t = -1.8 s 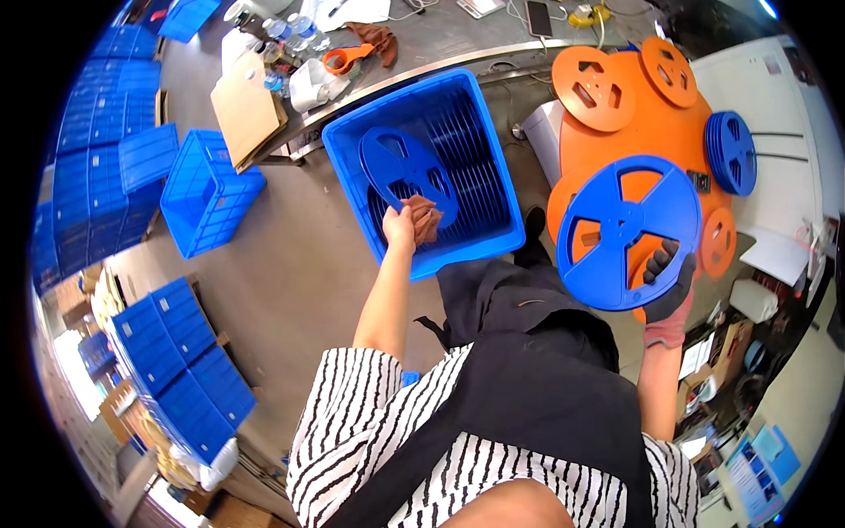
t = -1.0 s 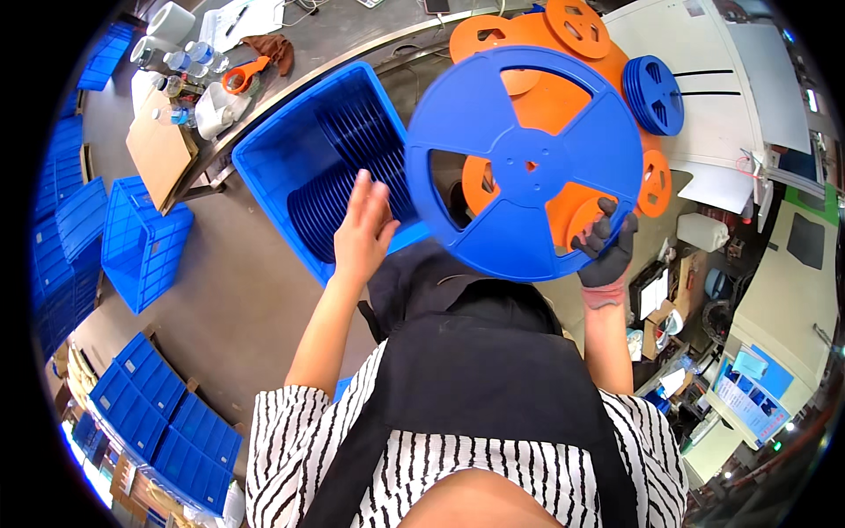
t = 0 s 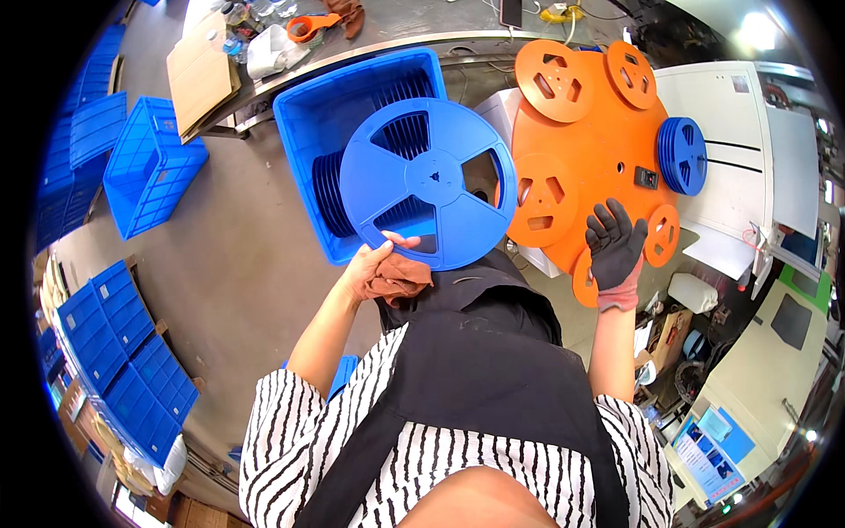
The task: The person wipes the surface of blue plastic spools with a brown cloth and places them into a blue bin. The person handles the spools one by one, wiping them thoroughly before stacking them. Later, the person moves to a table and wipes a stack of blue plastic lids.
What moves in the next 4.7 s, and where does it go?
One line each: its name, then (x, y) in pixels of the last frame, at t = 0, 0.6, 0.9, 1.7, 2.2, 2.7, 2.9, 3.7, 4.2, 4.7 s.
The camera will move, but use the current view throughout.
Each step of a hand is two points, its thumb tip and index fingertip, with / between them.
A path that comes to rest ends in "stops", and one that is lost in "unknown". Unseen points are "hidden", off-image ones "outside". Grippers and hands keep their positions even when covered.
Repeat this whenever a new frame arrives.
large blue three-spoke reel: (430, 181) (340, 157) (366, 134) hidden hidden hidden hidden hidden hidden hidden
brown cloth: (400, 277) (371, 212) (389, 196) (538, 246) (629, 196) (609, 219) (609, 219) hidden hidden hidden
left hand: (391, 240)/(401, 240) (350, 184)/(355, 188) (372, 163)/(375, 169) (559, 267)/(574, 278) (470, 301)/(472, 293) (400, 351)/(406, 333) (322, 368)/(325, 353) (225, 373)/(229, 370) (175, 359)/(178, 359) (86, 285)/(88, 282)
right hand: (647, 221)/(608, 204) (554, 277)/(545, 268) (539, 306)/(533, 298) (572, 285)/(591, 269) (655, 264)/(683, 259) (472, 323)/(474, 291) (435, 311)/(440, 291) (216, 232)/(221, 219) (137, 221)/(145, 213) (110, 209)/(118, 199)

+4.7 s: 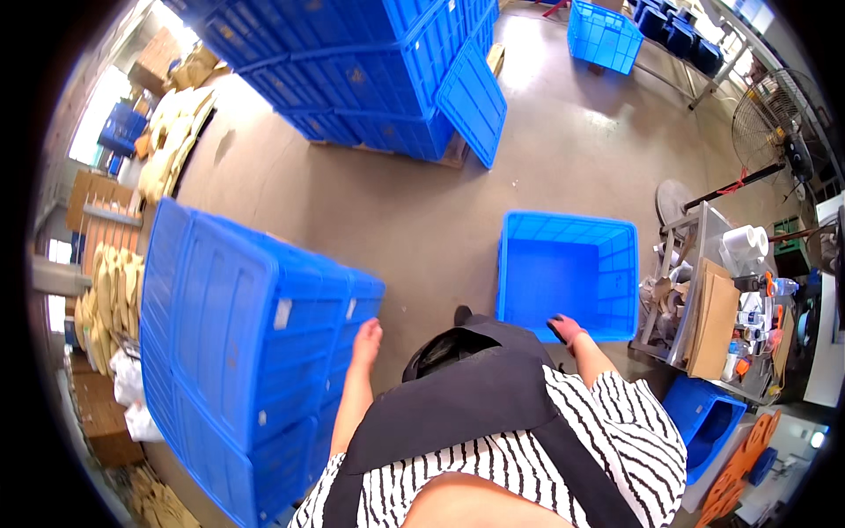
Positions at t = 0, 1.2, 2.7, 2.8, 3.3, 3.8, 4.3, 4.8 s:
left hand: (385, 328)/(382, 320) (440, 140)/(441, 144) outside outside outside outside outside outside
right hand: (555, 324)/(560, 318) (571, 176)/(574, 183) (586, 6)/(589, 14) outside (598, 6)/(603, 15) (587, 5)/(592, 13) (605, 7)/(604, 10) (577, 8)/(580, 12)

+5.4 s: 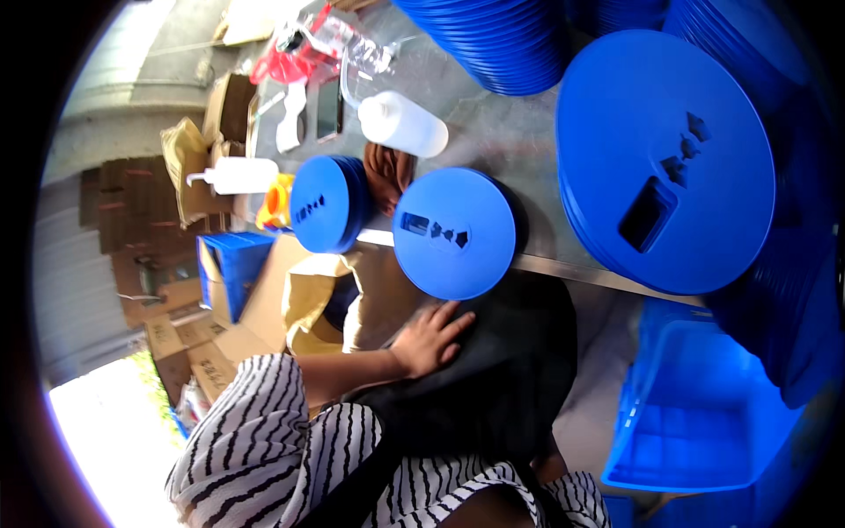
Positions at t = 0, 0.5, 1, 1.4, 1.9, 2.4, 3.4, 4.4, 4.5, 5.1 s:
short stack of blue plastic discs: (454, 234) (454, 234) (454, 234) (479, 214) (451, 294) (429, 336) (408, 353) (415, 357) (414, 357) (381, 368)
left hand: (456, 347)/(470, 314) (476, 341)/(479, 314) (390, 247)/(405, 223) (416, 197)/(440, 194) (395, 309)/(396, 270) (429, 322)/(430, 291) (389, 348)/(405, 326) (383, 344)/(400, 326) stops
right hand: (544, 432)/(556, 419) (599, 392)/(612, 381) (603, 404)/(626, 371) (524, 242)/(552, 214) (527, 294)/(516, 254) (442, 373)/(456, 327) (506, 328)/(512, 301) (552, 307)/(527, 285) (547, 310)/(526, 288) (402, 410)/(403, 355)

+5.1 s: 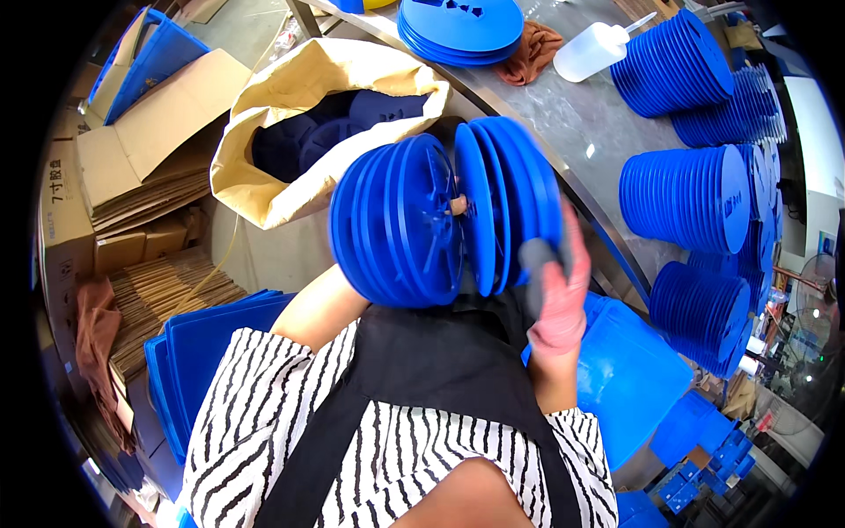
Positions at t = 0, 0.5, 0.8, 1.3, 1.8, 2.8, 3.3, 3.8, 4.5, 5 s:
short stack of blue plastic discs: (442, 211) (454, 216) (453, 215) (360, 216) (397, 134) (388, 112) (410, 129) (373, 235) (399, 254) (422, 249)
black handheld meter: hidden hidden hidden outside outside outside hidden (638, 194) (494, 228) (459, 231)
left hand: (445, 181)/(471, 179) (431, 188)/(461, 188) (436, 185)/(467, 187) (361, 161)/(397, 158) (455, 128)/(467, 123) (439, 121)/(456, 106) (472, 129)/(486, 128) (394, 181)/(436, 193) (365, 238)/(375, 213) (401, 229)/(408, 194)
right hand: (524, 269)/(548, 201) (581, 223)/(605, 209) (572, 224)/(588, 201) (660, 133)/(648, 104) outside outside unknown

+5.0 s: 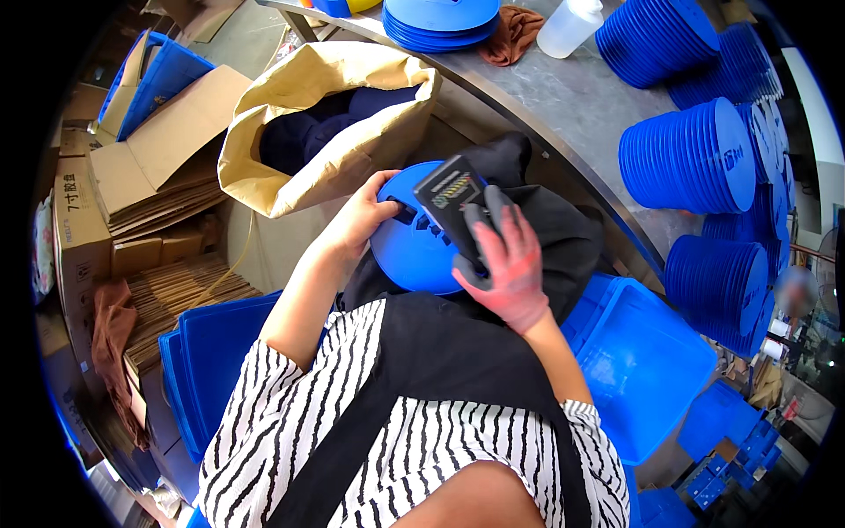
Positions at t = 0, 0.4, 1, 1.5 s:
black handheld meter: (457, 209) (453, 207) (458, 205) (552, 210)
right hand: (465, 260)/(478, 215) (450, 261)/(462, 220) (454, 258)/(467, 215) (573, 234)/(553, 204)

